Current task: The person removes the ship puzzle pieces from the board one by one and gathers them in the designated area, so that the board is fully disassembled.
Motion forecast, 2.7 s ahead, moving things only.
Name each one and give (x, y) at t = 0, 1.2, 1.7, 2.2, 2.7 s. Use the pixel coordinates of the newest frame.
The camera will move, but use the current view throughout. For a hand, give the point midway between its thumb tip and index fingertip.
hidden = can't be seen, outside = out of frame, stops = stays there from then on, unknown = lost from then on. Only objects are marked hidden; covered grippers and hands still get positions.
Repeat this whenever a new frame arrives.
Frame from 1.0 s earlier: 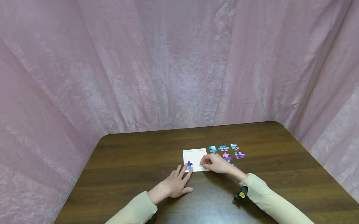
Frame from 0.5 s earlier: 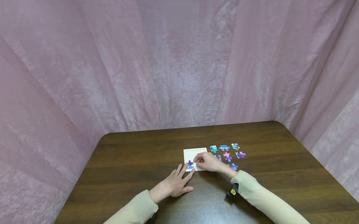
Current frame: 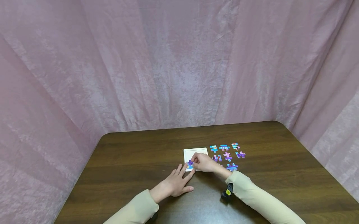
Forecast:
purple and blue puzzle piece: (190, 165) (206, 162) (211, 163) (221, 161) (231, 163)
right hand: (192, 163) (206, 158) (210, 159) (220, 157) (231, 160)

